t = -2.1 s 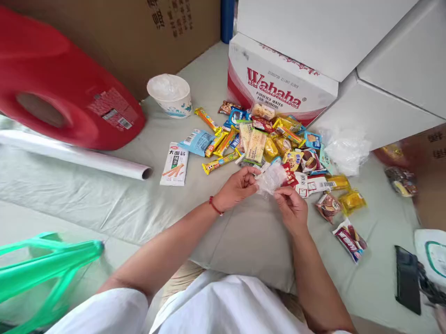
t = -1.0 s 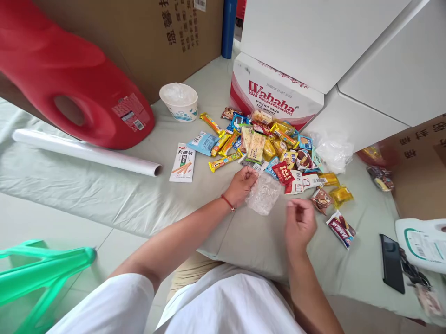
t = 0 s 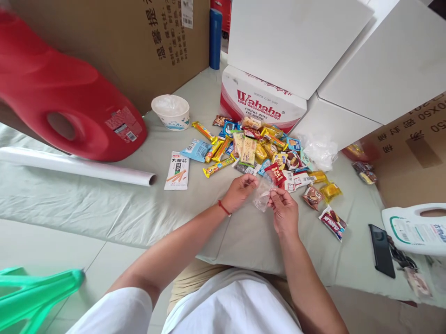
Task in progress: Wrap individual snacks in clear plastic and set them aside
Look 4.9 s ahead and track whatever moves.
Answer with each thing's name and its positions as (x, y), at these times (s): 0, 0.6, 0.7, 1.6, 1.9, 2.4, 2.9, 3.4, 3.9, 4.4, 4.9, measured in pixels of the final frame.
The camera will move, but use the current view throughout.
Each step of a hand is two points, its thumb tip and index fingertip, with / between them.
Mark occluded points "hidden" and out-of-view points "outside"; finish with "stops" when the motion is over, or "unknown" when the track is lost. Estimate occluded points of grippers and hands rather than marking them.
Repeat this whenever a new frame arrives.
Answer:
clear plastic wrap sheet: (263, 194) (266, 195) (266, 196) (270, 196) (286, 208) (279, 200) (276, 200) (276, 198) (272, 189) (273, 191) (285, 209)
left hand: (262, 182)/(258, 186) (264, 189)/(261, 190) (263, 187)/(260, 188) (268, 196)/(265, 185) (264, 192)/(260, 190) (276, 210)/(259, 176) (258, 182)/(252, 182) (254, 181)/(249, 180) (246, 171)/(240, 171) (243, 179)/(241, 174) (307, 196)/(307, 181)
right hand: (272, 192)/(272, 192) (276, 190)/(277, 195) (279, 190)/(279, 195) (287, 202)/(289, 208) (308, 218)/(309, 225) (305, 210)/(307, 211) (311, 220)/(313, 223) (319, 203)/(317, 204) (301, 197)/(301, 199) (305, 195)/(304, 196) (311, 227)/(304, 229)

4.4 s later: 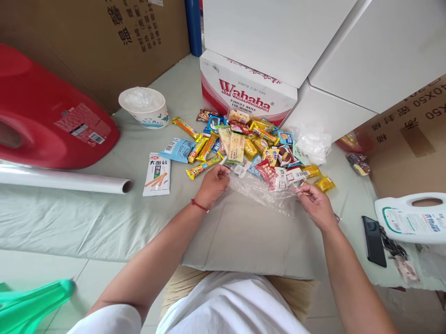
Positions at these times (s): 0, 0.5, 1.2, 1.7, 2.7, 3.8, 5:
clear plastic wrap sheet: (263, 190) (275, 211) (361, 289) (283, 252) (290, 215) (253, 197) (245, 202)
left hand: (231, 180)/(229, 174) (299, 196)/(299, 179) (324, 268)/(332, 251) (252, 259)/(254, 261) (243, 205)/(251, 241) (232, 200)/(223, 200) (214, 179)/(205, 175)
right hand: (297, 193)/(297, 194) (303, 229)/(295, 233) (418, 277)/(407, 281) (269, 196)/(269, 198) (259, 185)/(271, 175) (273, 186)/(272, 202) (273, 202)/(272, 205)

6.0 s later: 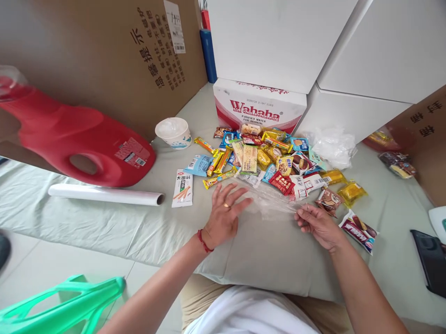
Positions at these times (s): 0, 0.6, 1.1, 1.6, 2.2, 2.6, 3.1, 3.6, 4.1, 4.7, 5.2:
clear plastic wrap sheet: (268, 200) (265, 210) (262, 234) (267, 234) (259, 229) (265, 217) (264, 225) (256, 231) stops
beige snack packet with green ends: (249, 159) (249, 159) (249, 159) (249, 159) (249, 159) (249, 159) (249, 159) (249, 159) (249, 157) (239, 151) (324, 207)
left hand: (234, 210)/(249, 198) (221, 230)/(228, 235) (227, 249)/(235, 247) (248, 195)/(249, 187) (234, 184)/(234, 185) (245, 176)/(240, 166) (246, 199)/(248, 188) (244, 208)/(245, 192) (238, 207)/(242, 194) stops
right hand: (297, 211)/(299, 216) (306, 214)/(307, 219) (298, 228)/(304, 232) (307, 235)/(310, 235) (292, 196)/(293, 200) (293, 186)/(294, 191) (302, 222)/(303, 216) (294, 182)/(292, 185) (248, 165)/(259, 154) (239, 161)/(247, 147) (329, 211)/(327, 203)

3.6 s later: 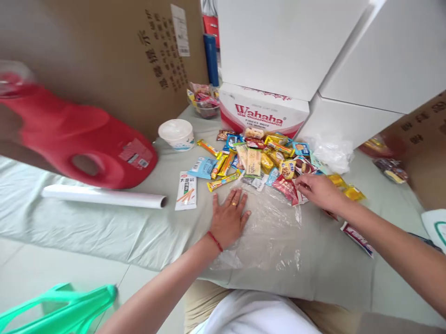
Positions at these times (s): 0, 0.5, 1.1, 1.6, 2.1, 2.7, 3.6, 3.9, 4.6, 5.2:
clear plastic wrap sheet: (265, 232) (265, 232) (265, 232) (265, 232) (265, 232) (265, 232) (265, 232) (265, 232) (253, 226) (254, 213)
beige snack packet with green ends: (253, 162) (252, 160) (243, 154) (326, 210) (323, 233) (302, 223) (262, 213) (252, 213) stops
left hand: (248, 211)/(248, 195) (242, 210)/(246, 197) (241, 210)/(245, 198) (241, 210)/(245, 198) (242, 210)/(245, 197) (243, 208)/(246, 194) (237, 201)/(243, 193) (230, 199)/(238, 190) (207, 263)/(213, 262) (217, 250)/(233, 231)
right hand: (297, 186)/(295, 188) (252, 169)/(262, 158) (243, 165)/(251, 150) (331, 214)/(329, 206) (325, 244)/(327, 225) (301, 234)/(303, 211) (265, 223)/(260, 203) (256, 225)/(255, 203) (294, 254)/(287, 254) (285, 207)/(285, 209)

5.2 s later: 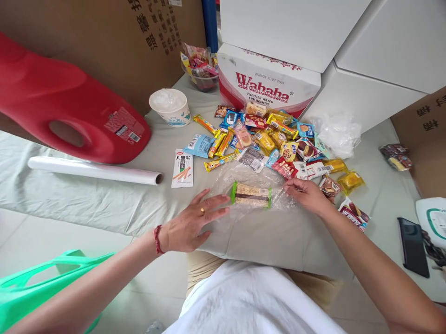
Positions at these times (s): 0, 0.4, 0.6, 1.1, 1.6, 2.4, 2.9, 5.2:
clear plastic wrap sheet: (252, 193) (252, 189) (252, 189) (267, 190) (255, 193) (262, 196) (253, 197) hidden
left hand: (214, 225)/(231, 208) (214, 181)/(213, 185) (202, 172)/(196, 165) (250, 196)/(256, 196) (237, 194)/(243, 197) (240, 191)/(238, 198) (243, 196)/(231, 186) (215, 163)/(217, 165)
right hand: (284, 188)/(284, 191) (285, 184)/(287, 192) (292, 182)/(294, 183) (262, 162)/(261, 157) (259, 207)/(252, 206) (249, 227)/(246, 215) (274, 200)/(278, 193) unknown

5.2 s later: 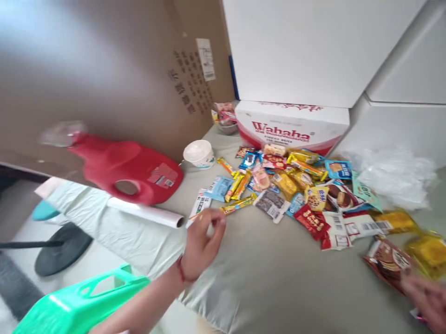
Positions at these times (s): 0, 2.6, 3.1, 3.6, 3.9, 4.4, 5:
clear plastic bowl: (226, 124) outside outside outside stops
clear plastic wrap sheet: hidden hidden hidden hidden outside (301, 252) (288, 260)

